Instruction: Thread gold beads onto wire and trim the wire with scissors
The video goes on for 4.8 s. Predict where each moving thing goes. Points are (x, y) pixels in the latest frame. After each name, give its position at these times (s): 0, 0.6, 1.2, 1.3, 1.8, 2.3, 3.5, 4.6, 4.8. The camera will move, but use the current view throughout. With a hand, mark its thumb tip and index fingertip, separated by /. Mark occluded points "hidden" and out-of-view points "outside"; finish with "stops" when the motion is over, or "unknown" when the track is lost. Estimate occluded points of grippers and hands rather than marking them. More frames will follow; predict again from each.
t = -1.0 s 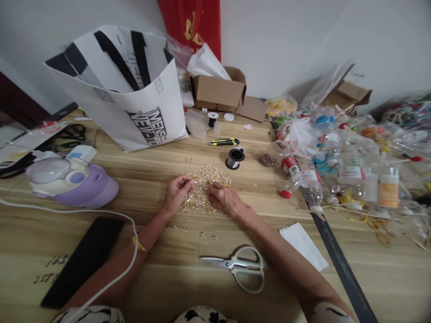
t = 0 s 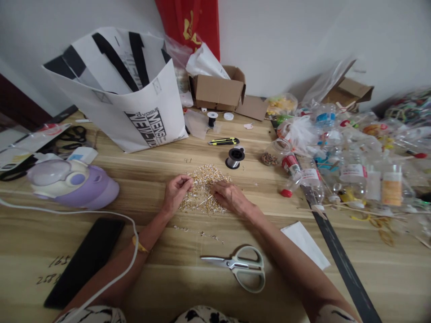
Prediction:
thin beading wire: (203, 187) (215, 192) (226, 202) (227, 205) (248, 201) (225, 205) (230, 206) stops
left hand: (194, 180)/(192, 182) (206, 189)/(204, 191) (213, 199)/(212, 200) (214, 202)/(214, 203) (220, 218)/(218, 223) (219, 216)/(217, 221) (221, 218)/(220, 222) (216, 204)/(217, 207) (219, 208)/(220, 210)
right hand: (215, 193)/(214, 197) (229, 201)/(225, 204) (239, 210)/(237, 212) (240, 211)/(238, 212) (251, 205)/(250, 208) (229, 211)/(227, 214) (235, 208)/(233, 210) (234, 213)/(232, 213) (233, 212)/(231, 213)

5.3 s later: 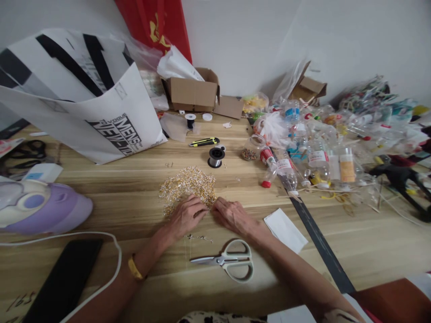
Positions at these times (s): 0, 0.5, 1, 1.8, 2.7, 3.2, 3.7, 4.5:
thin beading wire: (211, 208) (206, 207) (206, 208) (207, 208) (215, 200) stops
left hand: (208, 211)/(207, 214) (206, 208)/(205, 214) (206, 207)/(205, 212) (206, 208)/(205, 214) (184, 200)/(186, 202) (167, 213)/(170, 213) (169, 195)/(174, 197) (171, 201)/(172, 207)
right hand: (215, 211)/(216, 212) (209, 212)/(206, 211) (210, 212)/(208, 212) (212, 212)/(207, 211) (219, 202)/(218, 205) stops

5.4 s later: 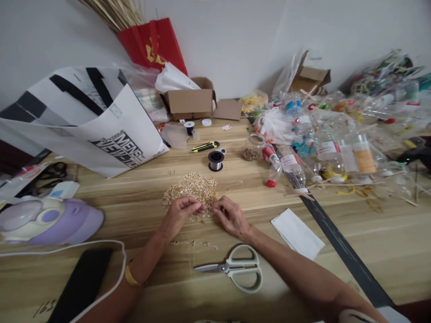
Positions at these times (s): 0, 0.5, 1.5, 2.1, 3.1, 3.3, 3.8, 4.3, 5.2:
left hand: (202, 204)/(202, 207) (209, 207)/(209, 210) (207, 207)/(208, 207) (207, 208)/(208, 209) (208, 209)/(210, 210) stops

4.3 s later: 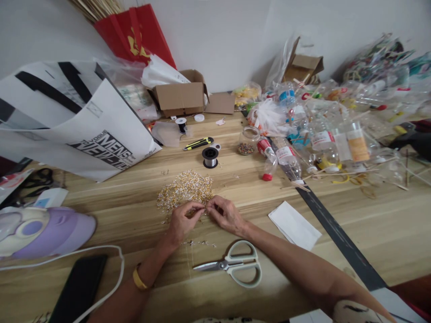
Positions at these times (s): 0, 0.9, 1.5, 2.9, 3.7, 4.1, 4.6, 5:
left hand: (203, 209)/(205, 209) (204, 210)/(204, 208) (204, 211)/(205, 208) (203, 208)/(204, 210) (203, 208)/(201, 212) (203, 210)/(199, 216) (205, 213)/(201, 220) (205, 212)/(202, 219)
right hand: (209, 209)/(209, 212) (208, 209)/(207, 212) (205, 212)/(210, 213) (206, 212)/(205, 212) (207, 212)/(207, 214) (207, 212)/(208, 214) (208, 209)/(207, 210) (205, 219)/(204, 213)

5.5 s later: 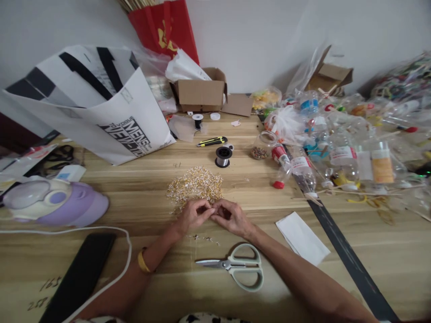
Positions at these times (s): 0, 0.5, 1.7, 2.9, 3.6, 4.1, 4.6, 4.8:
thin beading wire: (213, 210) (213, 213) (214, 209) (215, 208) (214, 207) (215, 204) (219, 199) (219, 199)
left hand: (214, 211)/(210, 216) (213, 212)/(211, 217) (214, 212)/(217, 209) (216, 212)/(216, 216) (213, 206)/(209, 213) (210, 201)/(209, 207) (205, 202)/(207, 204) (206, 206)/(207, 209)
right hand: (211, 218)/(213, 214) (212, 217)/(213, 216) (216, 212)/(215, 213) (219, 210)/(216, 211) (215, 211)/(214, 211) (218, 207)/(216, 209) (221, 200)/(221, 203) (221, 200)/(221, 203)

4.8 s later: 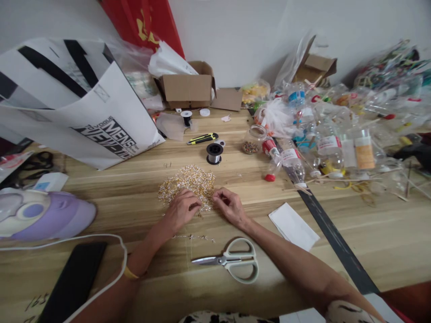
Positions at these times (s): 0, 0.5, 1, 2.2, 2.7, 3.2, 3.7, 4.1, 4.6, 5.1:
left hand: (200, 205)/(201, 208) (201, 204)/(202, 209) (201, 204)/(203, 208) (199, 202)/(200, 206) (202, 214)/(201, 219) (202, 208)/(201, 212) (204, 205)/(201, 205) (204, 206)/(202, 204) (209, 209)/(208, 197) (209, 209)/(209, 198)
right hand: (214, 198)/(214, 200) (214, 198)/(214, 200) (215, 196)/(216, 198) (215, 196)/(216, 198) (215, 196)/(215, 198) (214, 196)/(216, 199) (214, 196)/(215, 199) (214, 198)/(214, 200) (208, 207)/(208, 207) (210, 205)/(209, 207)

